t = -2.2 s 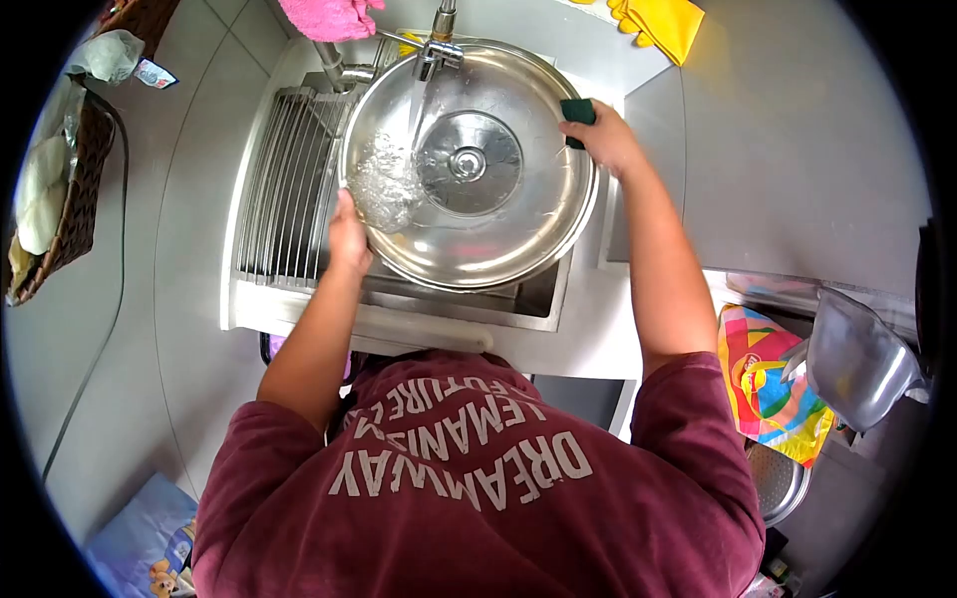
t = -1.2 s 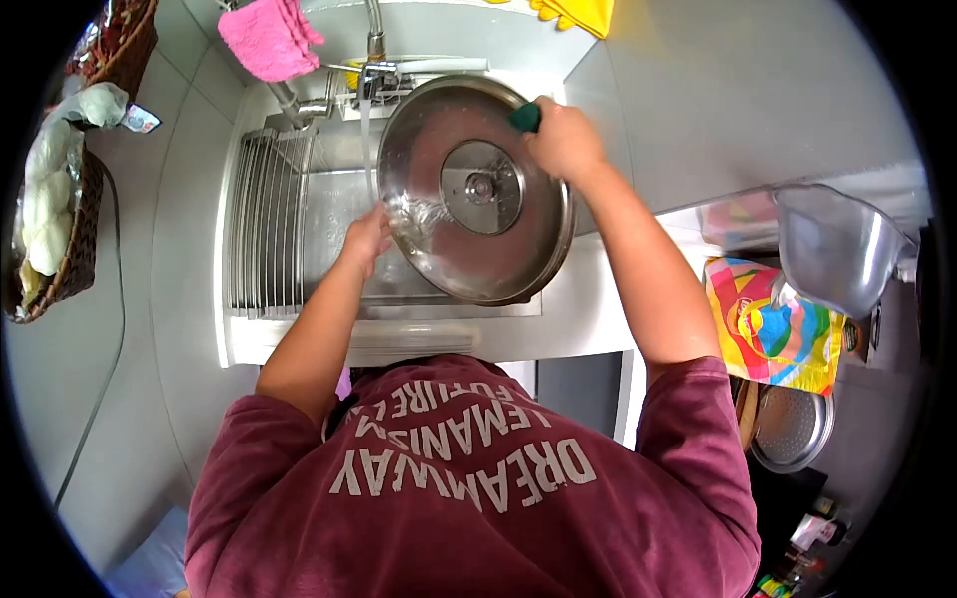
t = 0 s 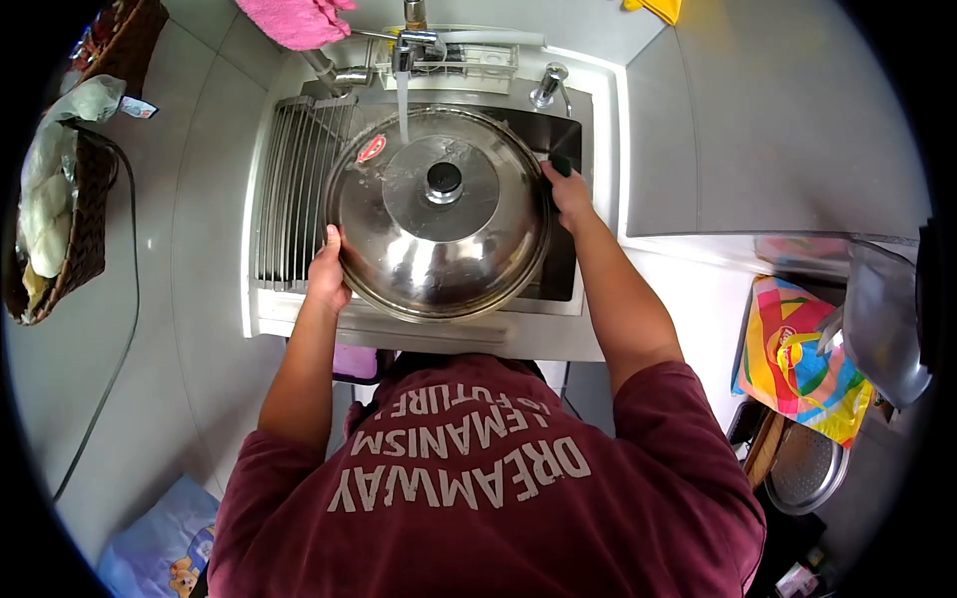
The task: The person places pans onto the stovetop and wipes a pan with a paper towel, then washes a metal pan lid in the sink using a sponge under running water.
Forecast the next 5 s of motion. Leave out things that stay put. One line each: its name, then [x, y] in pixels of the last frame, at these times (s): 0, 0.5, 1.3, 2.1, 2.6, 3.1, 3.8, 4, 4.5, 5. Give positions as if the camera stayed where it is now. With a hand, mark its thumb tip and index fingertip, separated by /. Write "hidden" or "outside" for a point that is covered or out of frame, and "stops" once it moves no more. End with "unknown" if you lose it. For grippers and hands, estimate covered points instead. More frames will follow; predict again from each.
steel pan lid with black knob: [440, 209] [440, 201] [454, 188] [449, 195] [448, 211] [445, 204] [458, 204] [464, 199] stops
dark green sponge: [559, 164] [579, 152] [557, 109] [548, 119] [475, 123] [384, 138] [384, 161] [384, 168] [385, 152] [399, 136]
left hand: [331, 226]/[355, 230] [339, 198]/[356, 206] [354, 176]/[370, 187] [350, 193]/[367, 201] [350, 186]/[382, 190] [351, 174]/[387, 187] [365, 167]/[401, 180] [370, 170]/[403, 184] [371, 169]/[398, 179] [373, 173]/[396, 183]
right hand: [544, 162]/[541, 168] [583, 140]/[583, 143] [561, 64]/[550, 85] [564, 89]/[549, 101] [383, 185]/[387, 161] [398, 138]/[396, 130] [407, 119]/[411, 115] [383, 153]/[385, 147] [385, 161]/[383, 143] [391, 147]/[387, 137]

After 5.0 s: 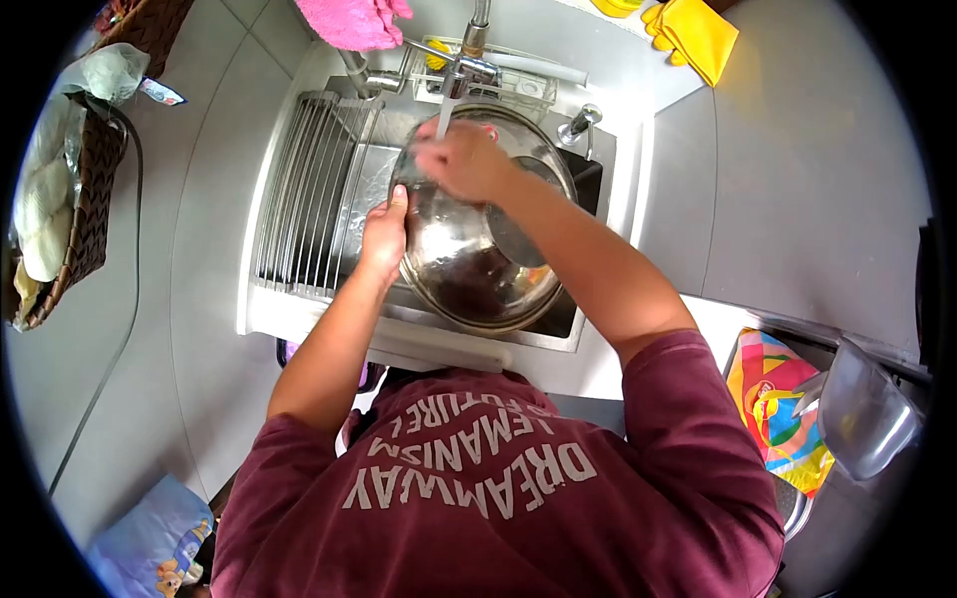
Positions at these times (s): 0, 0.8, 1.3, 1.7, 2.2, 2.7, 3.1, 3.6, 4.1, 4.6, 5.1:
steel pan lid with black knob: [483, 224] [484, 227] [485, 222] [481, 212] [479, 218] [485, 207] [469, 209] [476, 212] [479, 217] [461, 208] [468, 213]
dark green sponge: [431, 157] [454, 136] [441, 148] [430, 158] hidden hidden hidden hidden hidden [471, 132] hidden
left hand: [397, 190]/[417, 203] [419, 187]/[436, 203] [417, 185]/[433, 201] [381, 163]/[409, 194] [384, 189]/[409, 212] [382, 200]/[411, 207] [372, 207]/[402, 217] [385, 189]/[410, 211] [391, 190]/[410, 219] [365, 212]/[392, 227] [385, 187]/[406, 219]
right hand: [423, 171]/[419, 157] [457, 127]/[460, 120] [428, 134]/[443, 140] [426, 128]/[449, 132] [402, 153]/[421, 149] [391, 194]/[395, 191] [457, 111]/[475, 119] [445, 135]/[457, 129] [429, 151]/[437, 153] [476, 92]/[491, 115] [433, 127]/[444, 126]

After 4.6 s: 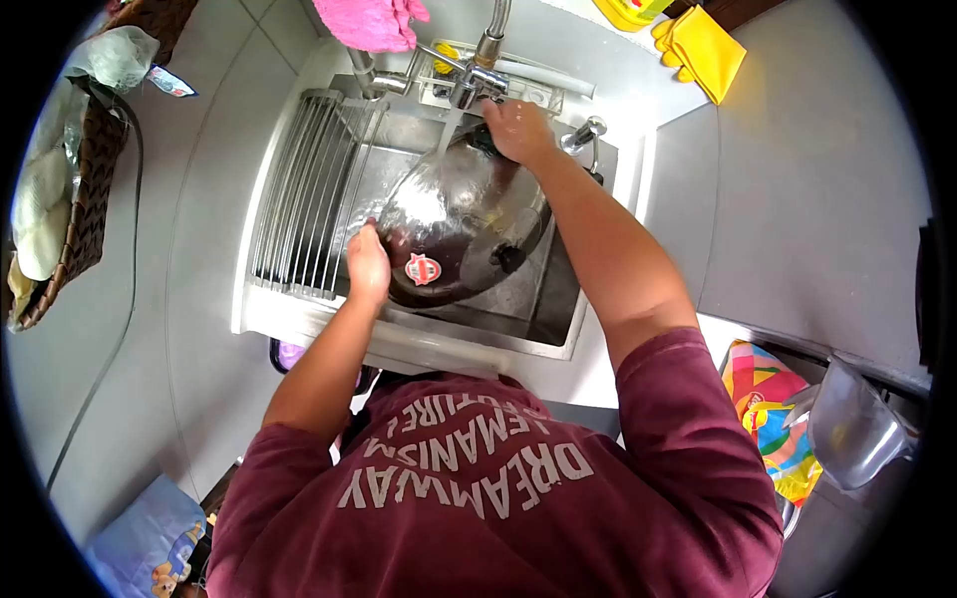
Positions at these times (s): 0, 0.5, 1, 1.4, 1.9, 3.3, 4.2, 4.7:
steel pan lid with black knob: [465, 215] [472, 221] [476, 226] [468, 220] [470, 222] [467, 223] [477, 198] [457, 219]
dark green sponge: [478, 139] hidden hidden hidden hidden hidden hidden [442, 192]
left hand: [368, 215]/[395, 231] [391, 191]/[410, 224] [395, 196]/[411, 229] [396, 196]/[408, 230] [379, 211]/[399, 243] [386, 200]/[394, 230] [382, 194]/[396, 220] [380, 183]/[400, 207]
right hand: [485, 100]/[499, 123] [441, 133]/[451, 131] [410, 178]/[423, 165] [446, 133]/[461, 125] [492, 114]/[509, 137] [452, 125]/[464, 136] [377, 206]/[357, 165] [426, 149]/[445, 155]

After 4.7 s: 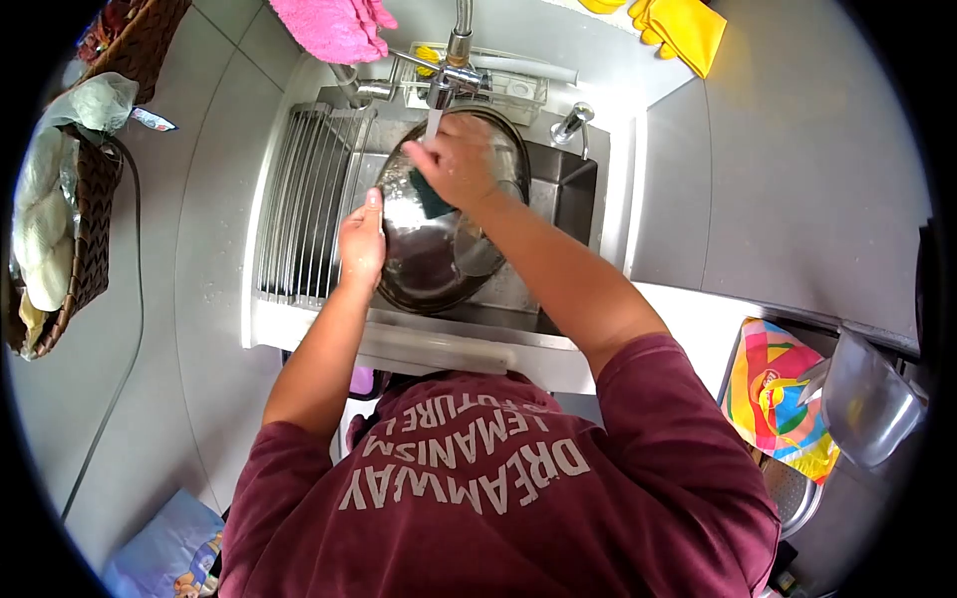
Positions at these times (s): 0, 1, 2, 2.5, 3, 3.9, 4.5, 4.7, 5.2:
steel pan lid with black knob: [450, 218] [460, 205] [460, 224] [439, 212] [427, 209] [440, 238] [418, 215] [427, 213] [487, 184]
dark green sponge: [431, 193] [387, 213] [483, 170] [516, 158] [440, 249] [454, 129] [531, 191] [552, 201] [593, 193]
left hand: [370, 189]/[393, 211] [353, 193]/[382, 202] [354, 190]/[392, 210] [331, 209]/[363, 212] [331, 233]/[360, 224] [334, 241]/[364, 241] [312, 249]/[341, 233] [317, 249]/[349, 236] [381, 218]/[399, 219]
right hand: [411, 152]/[430, 156] [382, 242]/[377, 187] [399, 183]/[400, 163] [511, 150]/[509, 132] [446, 269]/[431, 231] [460, 143]/[447, 125] [528, 193]/[540, 181] [549, 180]/[539, 187] [587, 169]/[578, 177]

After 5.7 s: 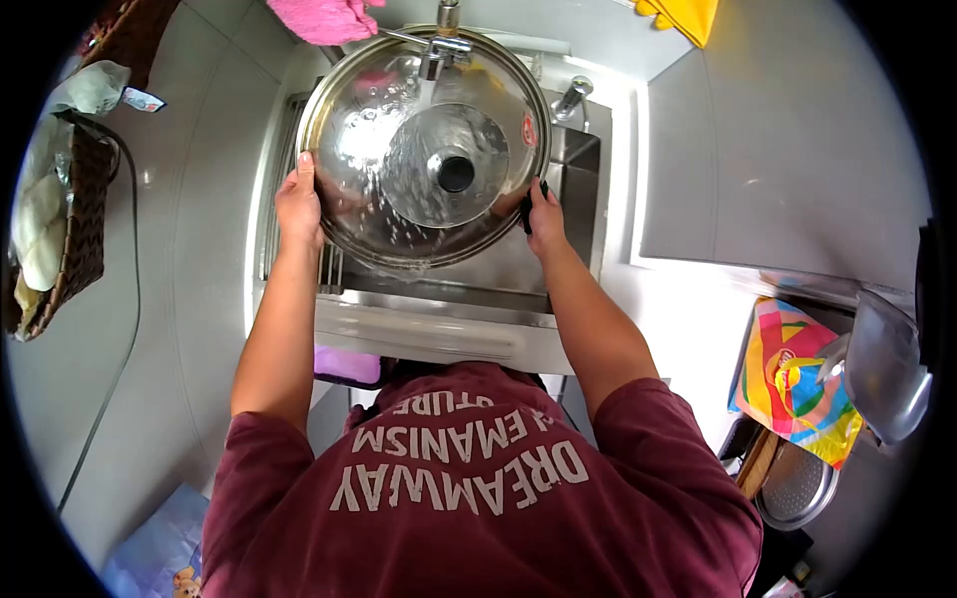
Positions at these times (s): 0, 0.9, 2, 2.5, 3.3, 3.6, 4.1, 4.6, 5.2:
steel pan lid with black knob: [426, 152] [472, 171] [440, 206] [463, 179] [417, 193] [495, 176] [427, 166] [472, 191] [449, 166]
dark green sponge: [532, 205] [588, 164] [549, 164] [580, 101] [553, 181] [608, 109] [535, 225] [606, 149] [583, 182]
left hand: [304, 156]/[322, 165] [366, 201]/[382, 206] [348, 249]/[347, 250] [384, 252]/[393, 246] [281, 198]/[300, 211] [394, 235]/[408, 241] [310, 184]/[321, 182] [338, 215]/[351, 237] [368, 232]/[370, 228]
right hand: [535, 178]/[525, 180] [581, 139]/[569, 149] [538, 182]/[541, 165] [560, 130]/[563, 118] [534, 181]/[533, 180] [587, 126]/[596, 123] [522, 204]/[525, 201] [583, 139]/[583, 153] [560, 172]/[560, 174]

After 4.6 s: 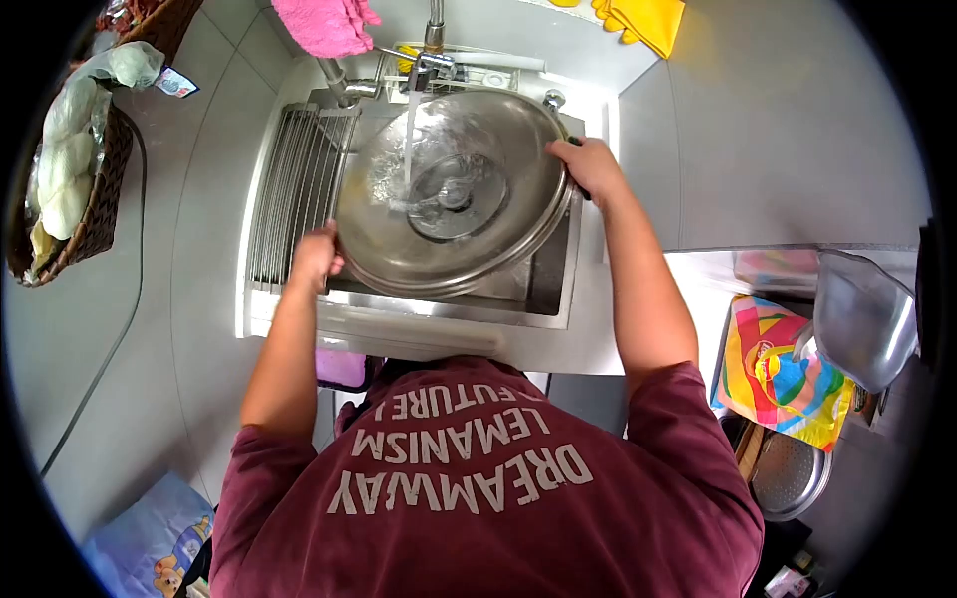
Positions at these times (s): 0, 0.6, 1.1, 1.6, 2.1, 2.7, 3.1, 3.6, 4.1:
steel pan lid with black knob: [453, 194] [433, 173] [395, 213] [404, 209] [393, 213] [467, 219] [528, 225] [528, 240] [590, 291]
dark green sponge: [577, 157] [557, 189] [398, 139] [472, 60] [481, 76] stops
left hand: [329, 218]/[341, 239] [357, 234]/[359, 232] [337, 257]/[338, 256] [338, 253]/[342, 252] [332, 254]/[338, 256] [371, 251]/[376, 252] [477, 296]/[467, 251] [418, 273]/[428, 275] [442, 367]/[444, 377]
right hand: [552, 145]/[554, 158] [534, 178]/[534, 180] [387, 125]/[388, 127] [466, 68]/[467, 42] [401, 149]/[412, 146] [557, 188]/[552, 180] [596, 200]/[608, 172] [583, 272]/[571, 254] [607, 309]/[588, 306]

